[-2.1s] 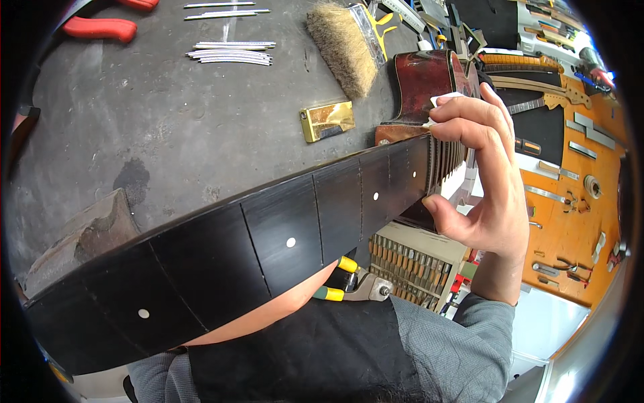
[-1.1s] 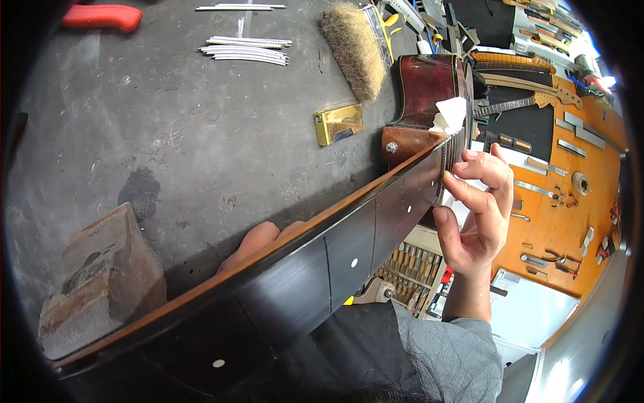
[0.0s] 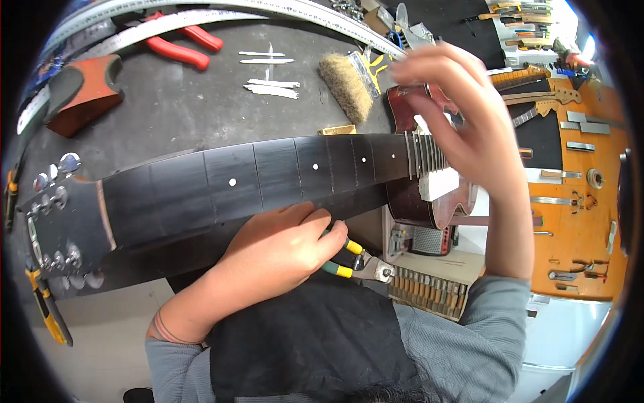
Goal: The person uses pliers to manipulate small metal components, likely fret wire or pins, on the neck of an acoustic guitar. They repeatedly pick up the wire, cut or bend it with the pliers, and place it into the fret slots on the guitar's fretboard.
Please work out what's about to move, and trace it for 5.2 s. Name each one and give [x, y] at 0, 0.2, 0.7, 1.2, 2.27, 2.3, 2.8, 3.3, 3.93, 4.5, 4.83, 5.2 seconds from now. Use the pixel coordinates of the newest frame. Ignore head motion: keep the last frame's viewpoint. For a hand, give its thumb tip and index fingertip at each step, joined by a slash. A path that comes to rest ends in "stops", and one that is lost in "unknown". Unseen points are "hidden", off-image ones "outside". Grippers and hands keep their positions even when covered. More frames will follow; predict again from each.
green and yellow handled fret tang nippers: [352, 263] [336, 302] [243, 319] [249, 312] [301, 279] [298, 278] [303, 274] [288, 276] [299, 274] [292, 280] [265, 278] [266, 276]
short silver fret wire: hidden hidden [257, 75] [460, 70] [343, 250] [343, 250] [339, 241] [335, 239] stops
left hand: [311, 248]/[340, 226] [288, 284]/[317, 264] [241, 299]/[241, 285] [273, 307]/[253, 273] [281, 306]/[288, 250] [279, 307]/[284, 250] [285, 300]/[295, 246] [284, 289]/[280, 261] [280, 293]/[284, 243] [288, 284]/[279, 257] [277, 283]/[255, 256] [277, 284]/[254, 257]
right hand: [426, 96]/[411, 79] [324, 86]/[318, 67] [278, 82]/[281, 70] [466, 124]/[448, 92] [351, 255]/[342, 248] [350, 255]/[342, 247] [341, 248]/[339, 239] [336, 246]/[337, 237] [340, 247]/[335, 240] [332, 244]/[333, 236] [337, 242]/[332, 234] [340, 246]/[330, 237]

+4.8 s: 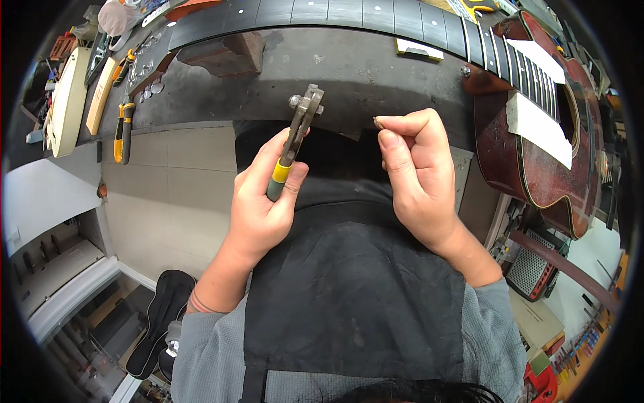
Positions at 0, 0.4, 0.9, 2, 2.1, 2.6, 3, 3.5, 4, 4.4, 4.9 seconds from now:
green and yellow handled fret tang nippers: [292, 147] [297, 150] [303, 122] [323, 68] stops
yellow and black end-cutting pliers: [125, 120] [125, 120] [125, 120] [128, 114] [129, 114] [195, 190] [253, 179] [265, 186] [280, 204] [285, 177] [143, 167]
short silver fret wire: [378, 124] [377, 126] [381, 131] [378, 117] [377, 118] [342, 148] [323, 168] [330, 176] [320, 179] [322, 160] [322, 176]
left hand: [308, 166]/[296, 130] [311, 171]/[297, 133] [314, 151]/[292, 103] [134, 120]/[116, 113] [136, 120]/[119, 114] [206, 192]/[209, 184] [227, 202]/[238, 143] [233, 195]/[248, 148] [262, 222]/[266, 192] [285, 188]/[272, 175] [163, 160]/[161, 162]
right hand: [381, 136]/[377, 124] [382, 139]/[374, 127] [390, 130]/[387, 127] [388, 120]/[391, 118] [385, 121]/[387, 118] [350, 156]/[355, 149] [332, 178]/[339, 168] [337, 183]/[341, 175] [325, 179]/[331, 175] [331, 161]/[334, 158] [327, 176]/[333, 171]

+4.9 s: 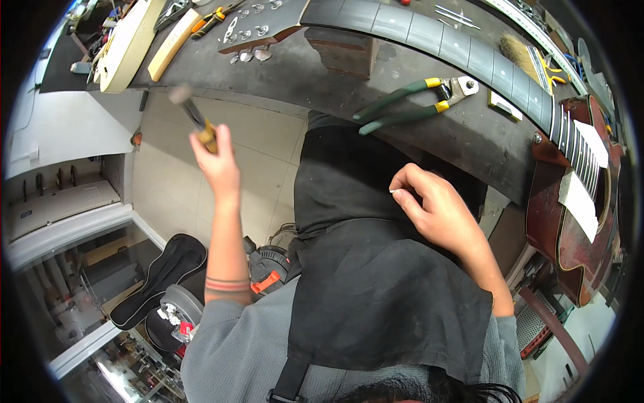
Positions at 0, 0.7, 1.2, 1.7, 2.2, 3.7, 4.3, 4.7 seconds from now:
green and yellow handled fret tang nippers: [431, 98] [431, 98] [380, 137] [366, 166] [402, 187] [392, 183] [401, 191] [400, 192]
yellow and black end-cutting pliers: [203, 129] [196, 79] stops
short silver fret wire: [392, 191] [424, 184] [458, 178] [438, 161] [445, 165] [451, 162] [446, 165] [444, 165]
left hand: [225, 128]/[221, 130] [323, 124]/[314, 104] [364, 163]/[356, 145] [369, 223]/[394, 162] [369, 213]/[400, 159] [372, 207]/[403, 156] [368, 213]/[405, 158] [394, 208]/[402, 172]
right hand: [398, 194]/[403, 190] [425, 186]/[424, 183] [458, 181]/[453, 178] [438, 167]/[431, 161] [443, 174]/[442, 167] [449, 171]/[448, 163] [444, 174]/[445, 166] [444, 174]/[445, 166]

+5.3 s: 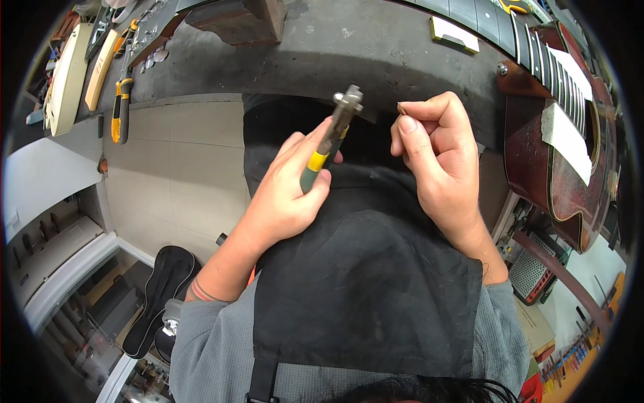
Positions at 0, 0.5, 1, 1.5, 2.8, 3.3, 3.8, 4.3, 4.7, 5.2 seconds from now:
green and yellow handled fret tang nippers: [327, 144] [348, 153] [347, 154] [334, 144] [347, 155] [283, 125] [313, 81] [345, 87] [426, 173] [423, 141]
short silver fret wire: [402, 111] [396, 114] [393, 115] [401, 110] [393, 117] [395, 116] [388, 152] [407, 181] [538, 64] [523, 55]
left hand: [325, 174]/[337, 117] [323, 189]/[349, 111] [334, 182]/[349, 117] [323, 178]/[330, 102] [326, 188]/[348, 114] [320, 154]/[311, 118] [388, 156]/[363, 92] [404, 185]/[401, 107] [388, 143]/[442, 122] [398, 116]/[447, 105]
right hand: [402, 121]/[400, 111] [396, 124]/[395, 114] [395, 125]/[392, 115] [399, 121]/[398, 111] [393, 129]/[394, 118] [393, 125]/[390, 118] [390, 192]/[396, 113] [400, 220]/[412, 137] [528, 108]/[543, 28] [521, 97]/[521, 21]

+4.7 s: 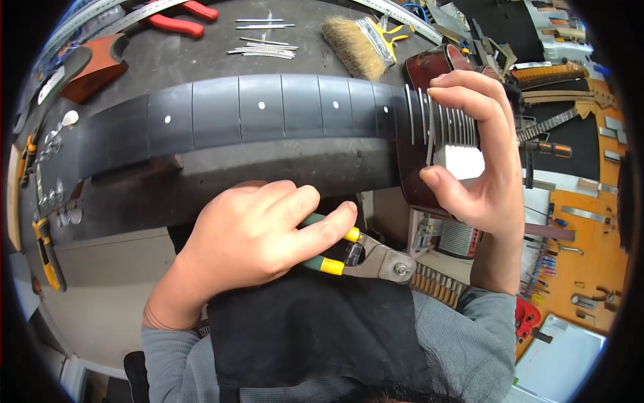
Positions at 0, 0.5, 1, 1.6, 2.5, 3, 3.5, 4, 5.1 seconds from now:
green and yellow handled fret tang nippers: [347, 252] [338, 231] [339, 233] [336, 233] hidden hidden hidden hidden hidden
short silver fret wire: [431, 133] [414, 119] [417, 123] [413, 126] [415, 123] [415, 120] [418, 121] stops
left hand: [306, 234]/[349, 208] [307, 209]/[349, 189] [309, 215]/[345, 195] [313, 207]/[346, 187] [323, 221]/[337, 196] [321, 224]/[335, 198] [316, 225]/[330, 198] [309, 222]/[325, 197] [299, 227]/[319, 201]
right hand: [422, 175]/[439, 92] [413, 159]/[413, 84] [414, 164]/[415, 88] [411, 167]/[410, 90] [409, 168]/[421, 92] [409, 168]/[423, 91] [421, 173]/[420, 96] [434, 173]/[420, 94] [426, 175]/[417, 101]

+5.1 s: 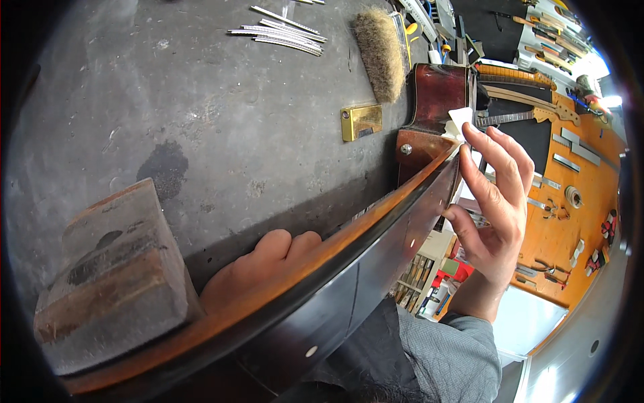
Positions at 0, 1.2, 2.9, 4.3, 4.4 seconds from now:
green and yellow handled fret tang nippers: hidden hidden [210, 331] [286, 283] [285, 282]
short silver fret wire: [455, 179] [458, 172] [445, 169] stops
left hand: [317, 267]/[339, 240] [324, 270]/[351, 246] [256, 333]/[205, 257] [274, 309]/[275, 254] [273, 308]/[274, 253]
right hand: [440, 214]/[456, 153] [449, 217]/[459, 195] outside [342, 264]/[343, 258] [341, 262]/[341, 256]

